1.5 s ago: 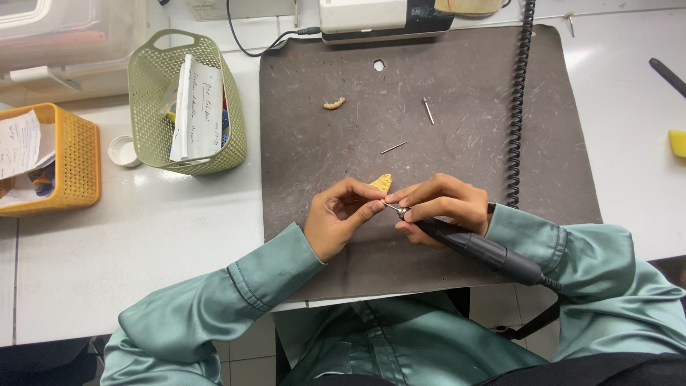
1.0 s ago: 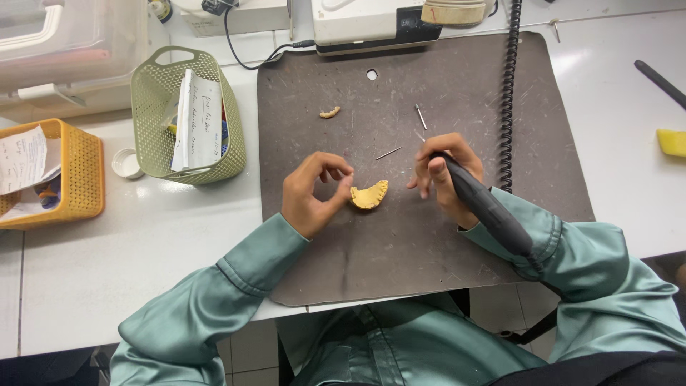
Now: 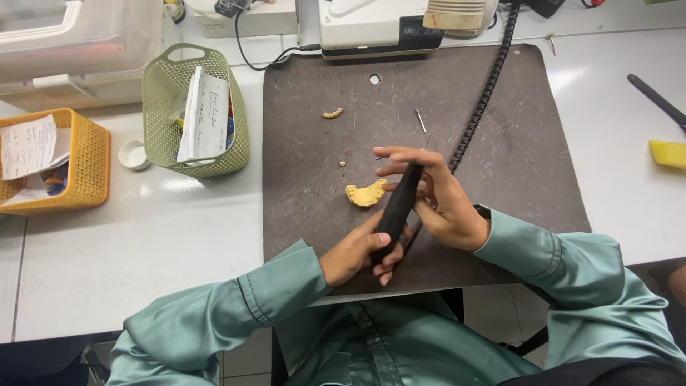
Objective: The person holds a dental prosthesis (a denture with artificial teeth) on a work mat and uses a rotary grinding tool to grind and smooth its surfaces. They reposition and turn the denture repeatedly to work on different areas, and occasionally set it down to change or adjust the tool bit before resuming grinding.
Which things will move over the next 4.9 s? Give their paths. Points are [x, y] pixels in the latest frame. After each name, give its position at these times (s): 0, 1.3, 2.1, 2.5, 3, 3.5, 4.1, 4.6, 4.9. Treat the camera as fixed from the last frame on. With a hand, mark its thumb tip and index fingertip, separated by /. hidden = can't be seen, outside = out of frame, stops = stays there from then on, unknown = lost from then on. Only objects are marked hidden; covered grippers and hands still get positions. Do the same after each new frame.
black rotary grinding handpiece: [398, 211] [405, 238] [393, 220] [396, 218] [430, 184] [433, 173] [428, 174] [427, 175] [424, 184]
left hand: [392, 237]/[401, 228] [386, 256]/[384, 282] [400, 247]/[396, 248] [400, 247]/[397, 248] [374, 218]/[378, 203] [335, 170]/[340, 163] [335, 173]/[341, 167] [336, 172]/[342, 160] [345, 180]/[336, 146]
right hand: [404, 195]/[407, 151] [413, 258]/[390, 249] [436, 172]/[411, 185] [442, 167]/[409, 177] [439, 186]/[431, 142] [415, 177]/[411, 138] [411, 179]/[407, 139] [411, 181]/[407, 140] [409, 191]/[402, 154]

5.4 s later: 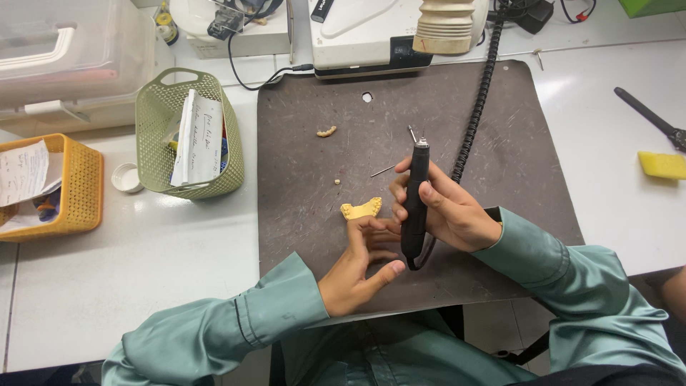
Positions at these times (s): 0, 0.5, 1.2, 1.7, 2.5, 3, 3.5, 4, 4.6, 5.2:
black rotary grinding handpiece: [416, 204] [384, 233] [383, 232] [391, 259] [437, 199] [440, 205] [430, 224] [430, 224] [434, 220] [451, 240]
tiny ivory tooth crown: [337, 181] [337, 181] [337, 181] [337, 181] hidden hidden [378, 219] [376, 221] [379, 213] [371, 207]
left hand: [398, 264]/[385, 226] [397, 258]/[394, 259] [397, 262]/[390, 265] [393, 286]/[384, 300] [352, 211]/[359, 200] [336, 185]/[333, 176] [368, 222]/[369, 213] [372, 225]/[371, 216] [372, 218]/[371, 208] [365, 212]/[369, 204]
right hand: [428, 186]/[398, 171] [393, 239]/[374, 210] [387, 240]/[362, 240] [405, 270]/[369, 261] [403, 204]/[401, 175] [401, 201]/[400, 187] [388, 222]/[397, 211] [388, 224]/[399, 213] [390, 217]/[400, 204] [401, 237]/[407, 195]

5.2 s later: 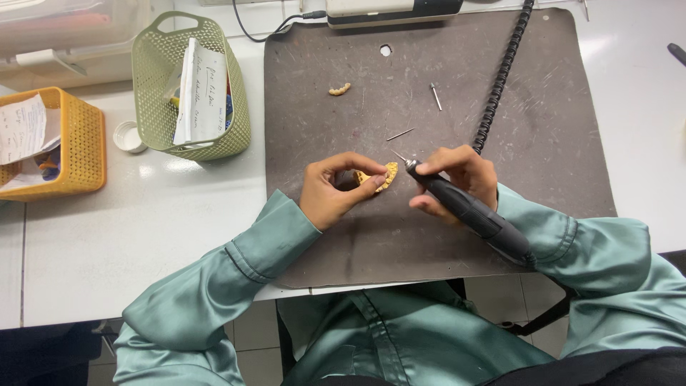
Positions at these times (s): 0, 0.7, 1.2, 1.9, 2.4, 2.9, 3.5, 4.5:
black rotary grinding handpiece: [469, 212] [473, 219] [478, 221] [473, 225] [466, 233] stops
left hand: [378, 181]/[382, 172] [378, 180]/[378, 171] [379, 184]/[377, 177] [379, 190]/[371, 182] stops
right hand: [415, 207]/[424, 163] [422, 205]/[418, 184] [425, 202]/[419, 185] [418, 207]/[414, 195] [414, 211]/[409, 199] stops

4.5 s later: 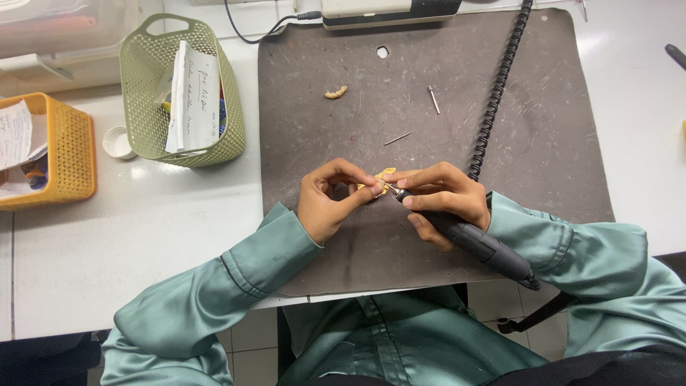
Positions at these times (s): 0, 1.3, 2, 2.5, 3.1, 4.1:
black rotary grinding handpiece: [467, 236] [469, 235] [469, 234] [469, 234] [472, 231] [448, 197]
right hand: [413, 215]/[406, 205] [414, 214]/[406, 205] [414, 214]/[407, 203] [414, 215]/[407, 203] [420, 211]/[417, 194] [393, 186]/[405, 178]

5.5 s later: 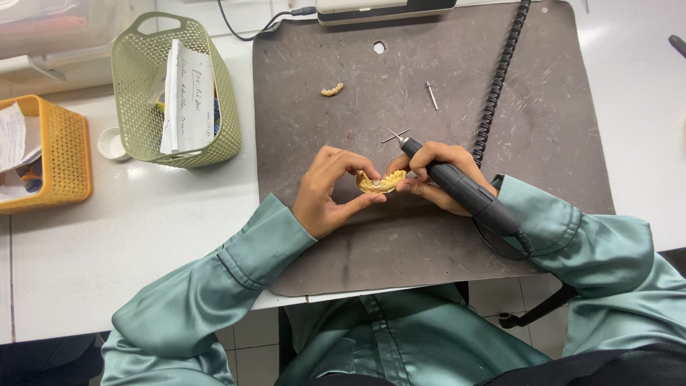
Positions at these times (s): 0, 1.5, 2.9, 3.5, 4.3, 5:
black rotary grinding handpiece: [461, 187] [466, 186] [486, 238] [483, 260] [483, 265] [479, 265]
yellow dental arch model: [381, 183] [382, 183] [369, 208] [375, 220] stops
tiny ivory tooth crown: [376, 183] [377, 182] [377, 202] [386, 217] stops
left hand: [382, 202]/[374, 176] [378, 202]/[370, 177] [353, 189]/[381, 205] [362, 196]/[394, 223] [365, 192]/[396, 216] [365, 189]/[396, 217]
right hand: [404, 185]/[421, 175] [408, 182]/[422, 172] [436, 236]/[419, 198] [421, 244]/[412, 230] [423, 241]/[420, 236] [419, 241]/[421, 236]

